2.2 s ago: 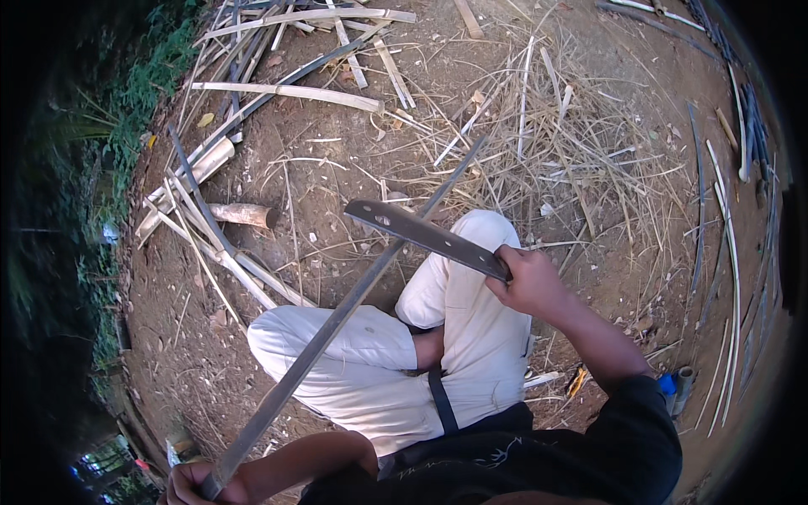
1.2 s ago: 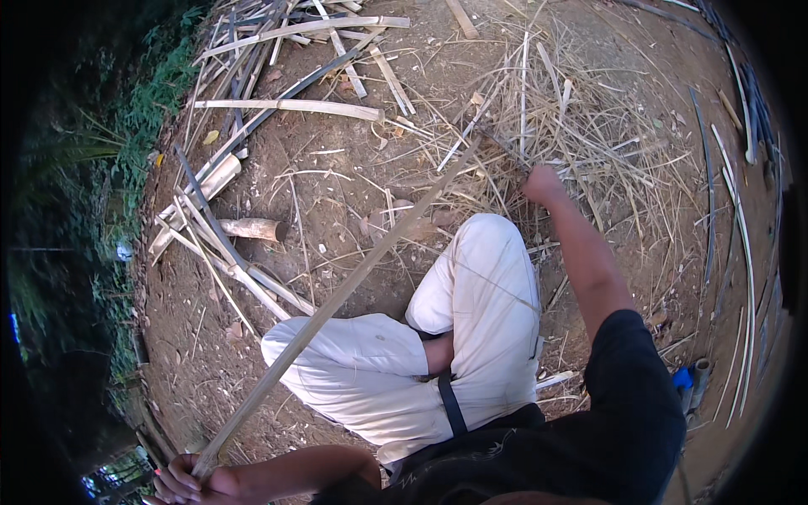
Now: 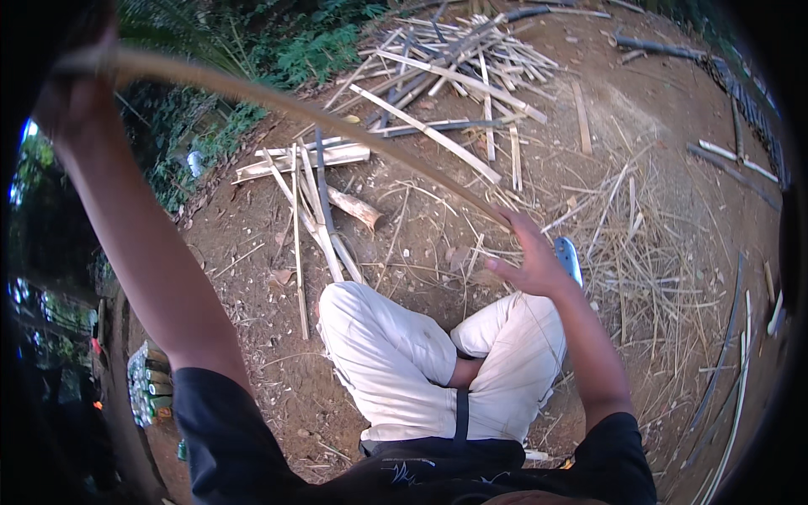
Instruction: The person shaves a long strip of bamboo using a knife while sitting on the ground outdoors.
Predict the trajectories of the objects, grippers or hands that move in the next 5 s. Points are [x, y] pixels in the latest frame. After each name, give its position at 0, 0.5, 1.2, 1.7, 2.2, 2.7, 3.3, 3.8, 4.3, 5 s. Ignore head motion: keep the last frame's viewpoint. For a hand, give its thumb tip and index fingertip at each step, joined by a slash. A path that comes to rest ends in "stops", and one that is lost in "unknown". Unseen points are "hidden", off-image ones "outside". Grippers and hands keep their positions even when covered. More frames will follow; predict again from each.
long bamboo strip with dark outer skin: [341, 126] [417, 97] [490, 258] [484, 312] [509, 311] [531, 315] stops
broad knife with perforated blade and wooden handle: [571, 268] [571, 268] [571, 268] [576, 288] [614, 295] [585, 321] [558, 318] [614, 266] [603, 249] [615, 242]
right hand: [489, 258]/[500, 211] [439, 209]/[440, 215] [540, 253]/[523, 266] [572, 327]/[587, 313] [618, 318]/[603, 330] [577, 372]/[593, 358] [559, 351]/[573, 340] [607, 301]/[618, 300] [604, 279]/[612, 279] [614, 272]/[620, 276]

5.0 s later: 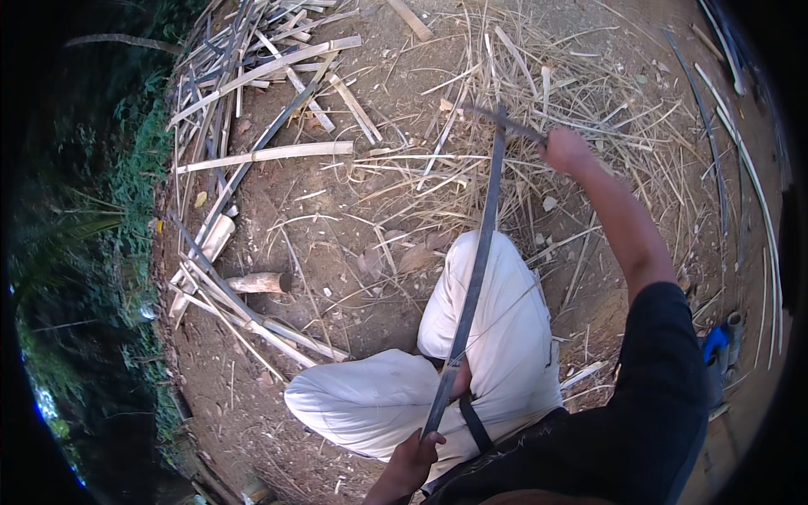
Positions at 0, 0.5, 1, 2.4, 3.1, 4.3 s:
long bamboo strip with dark outer skin: [477, 280] [468, 296] [468, 323] [467, 332] [474, 353] [496, 353]
broad knife with perforated blade and wooden handle: [523, 131] [501, 163] [512, 207] [443, 466] [489, 402] [521, 320]
left hand: [436, 434]/[439, 443] [428, 428]/[452, 425] [434, 424]/[464, 434] [441, 471]/[444, 480] [459, 461]/[466, 460] [483, 453]/[488, 448]
right hand: [544, 151]/[555, 148] [526, 181]/[539, 177] [538, 232]/[549, 224] [492, 456]/[491, 445] [540, 369]/[541, 369] [561, 324]/[565, 316]

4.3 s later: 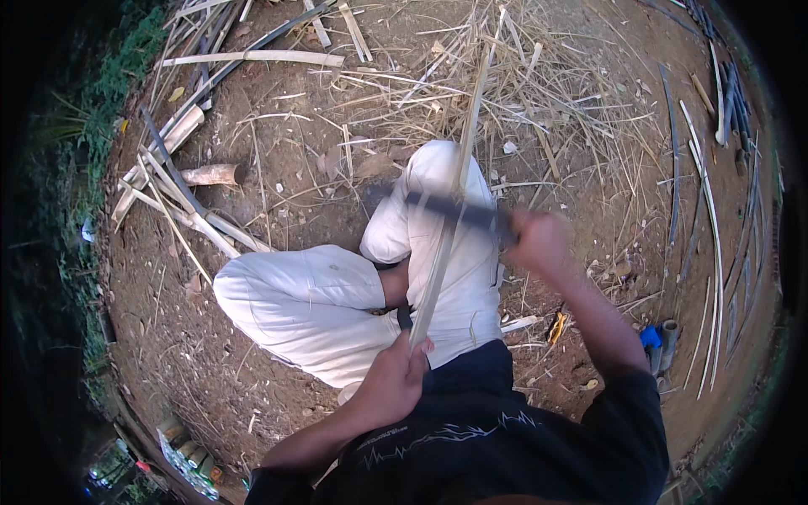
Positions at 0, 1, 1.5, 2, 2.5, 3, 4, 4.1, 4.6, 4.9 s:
long bamboo strip with dark outer skin: [449, 227] [432, 206] [423, 182] [421, 171] [421, 180] [416, 182] [425, 181] [426, 188] [413, 144] [494, 84]
broad knife with perforated blade and wooden handle: [473, 216] [486, 137] [476, 106] [465, 119] [463, 115] [486, 91] [497, 71] [492, 79] [516, 129] [515, 140]
left hand: [426, 344]/[430, 344] [378, 377]/[381, 375] [361, 377]/[371, 376] [360, 364]/[363, 370] [350, 371]/[354, 373] [353, 384]/[352, 377] [352, 370]/[355, 377] [353, 371]/[358, 378] [374, 344]/[371, 348] [423, 314]/[413, 300]
right hand: [510, 236]/[515, 227] [502, 172]/[507, 165] [494, 131]/[501, 129] [494, 127]/[499, 119] [490, 125]/[498, 120] [505, 121]/[510, 119] [509, 90]/[516, 92] [501, 99]/[511, 101] [499, 139]/[496, 144] [487, 85]/[473, 82]

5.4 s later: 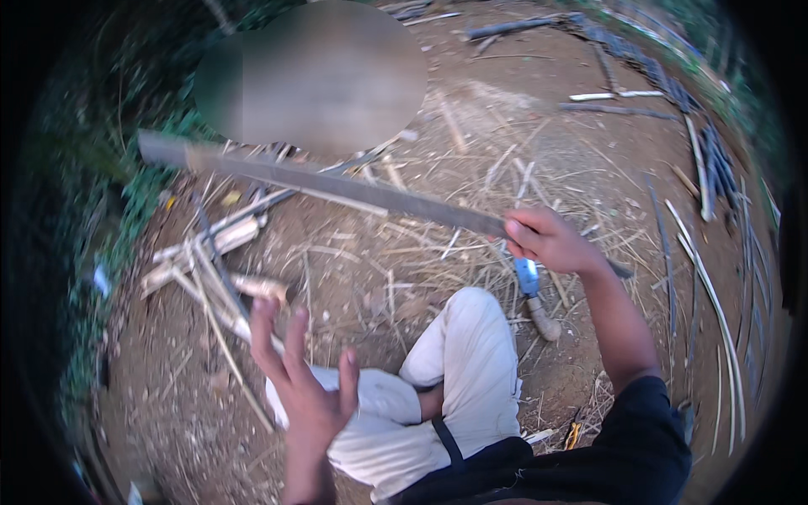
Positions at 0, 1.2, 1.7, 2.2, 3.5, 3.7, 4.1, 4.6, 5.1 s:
long bamboo strip with dark outer skin: [404, 202] [479, 313] [476, 320] [476, 317] [483, 336] [489, 336] [484, 336] [474, 347] [469, 334]
broad knife with perforated blade and wooden handle: [529, 284] [533, 280] [532, 273] [529, 303] [479, 398] [498, 359] [479, 376] [510, 294] [498, 295]
left hand: [347, 351]/[301, 310] [464, 368]/[463, 390] [438, 386]/[463, 405] [446, 382]/[460, 405] [473, 413]/[475, 409] [474, 416]/[476, 415] [462, 431]/[466, 434] [431, 460]/[435, 464] [416, 467]/[419, 471]
right hand: [509, 225]/[498, 235] [535, 316]/[548, 304] [527, 296]/[544, 291] [522, 336]/[537, 320] [522, 394]/[526, 380] [528, 378]/[532, 367] [520, 372]/[527, 355] [527, 319]/[535, 309] [524, 293]/[530, 286]

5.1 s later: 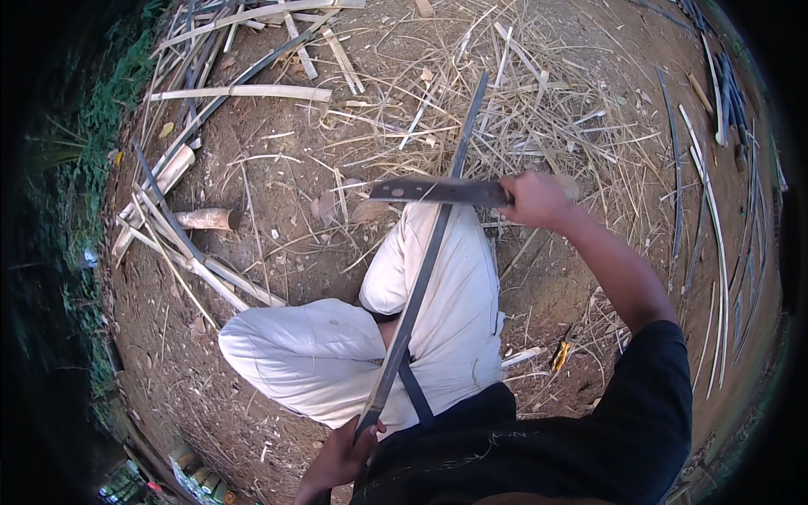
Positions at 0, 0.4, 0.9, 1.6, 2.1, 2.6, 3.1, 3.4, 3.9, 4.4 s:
long bamboo strip with dark outer skin: [432, 252] [433, 239] [433, 233] [439, 247] [426, 243] [420, 250] [421, 256] [420, 254] stops
broad knife with perforated blade and wooden handle: [472, 193] [483, 132] [487, 109] [506, 91] [438, 281] [479, 184] [472, 163] [472, 134] [453, 200] [529, 146]
left hand: [374, 428]/[379, 430] [370, 431]/[376, 436] [369, 427]/[367, 426] [343, 450]/[347, 444] [340, 418]/[348, 435] [346, 431]/[353, 454] [334, 447]/[344, 449] [328, 452]/[335, 450] [335, 430]/[344, 442] [345, 422]/[349, 442]
right hand: [506, 193]/[515, 183] [507, 154]/[515, 150] [508, 130]/[517, 127] [518, 107]/[530, 110] [476, 289]/[486, 272] [497, 214]/[509, 208] [495, 179]/[503, 174] [492, 149]/[503, 149] [482, 212]/[492, 201] [525, 159]/[541, 169]

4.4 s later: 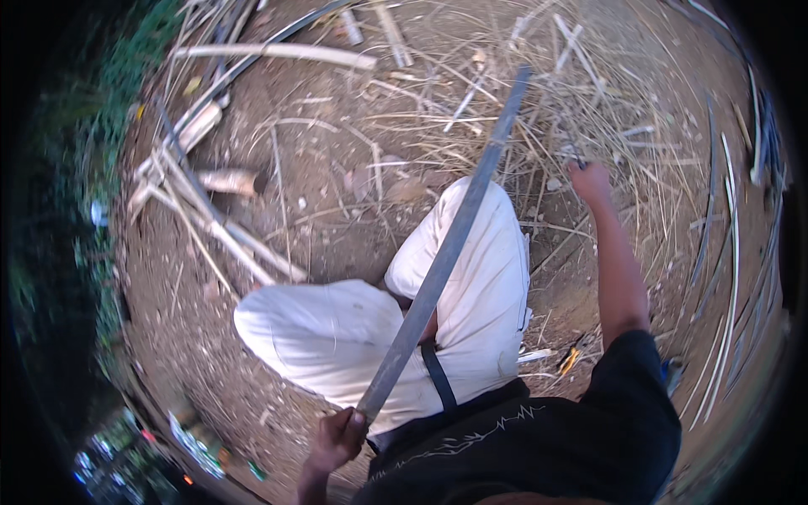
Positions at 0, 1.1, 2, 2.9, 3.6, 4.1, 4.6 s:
long bamboo strip with dark outer skin: [452, 246] [423, 179] [391, 231] [488, 319] [503, 304] [496, 316] [481, 304]
broad knife with perforated blade and wooden handle: [576, 151] [494, 194] [455, 256] [506, 288] [557, 237] [536, 265] [583, 223]
left hand: [359, 411]/[359, 430] [435, 349]/[430, 382] [387, 270]/[391, 281] [465, 355]/[457, 376] [483, 344]/[475, 360] [481, 350]/[477, 361] [452, 361]/[450, 371]
right hand: [570, 164]/[583, 177] [427, 265]/[457, 245] [419, 308]/[432, 312] [532, 305]/[544, 292] [561, 270]/[569, 260] [560, 279]/[570, 266] [583, 259]/[589, 257]

